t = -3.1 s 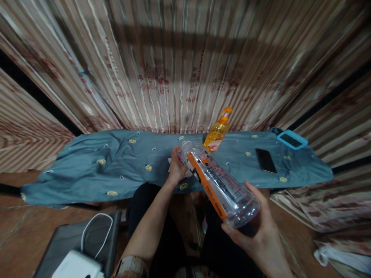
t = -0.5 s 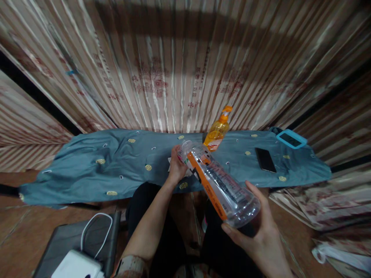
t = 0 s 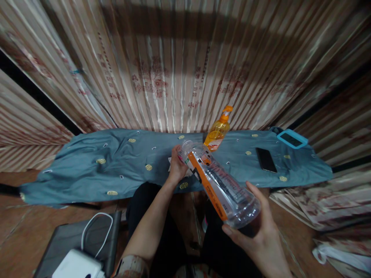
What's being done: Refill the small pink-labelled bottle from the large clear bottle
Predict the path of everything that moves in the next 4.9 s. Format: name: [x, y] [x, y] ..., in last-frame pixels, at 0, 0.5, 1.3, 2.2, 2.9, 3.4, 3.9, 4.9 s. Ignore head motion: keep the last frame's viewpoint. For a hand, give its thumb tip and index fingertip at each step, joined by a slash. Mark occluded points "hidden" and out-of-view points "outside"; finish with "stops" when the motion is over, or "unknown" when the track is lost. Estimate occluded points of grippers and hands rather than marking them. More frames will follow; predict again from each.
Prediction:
right hand: [222, 218]/[245, 184] [220, 220]/[245, 185] [220, 219]/[243, 187] [223, 213]/[243, 185] [224, 212]/[243, 184] stops

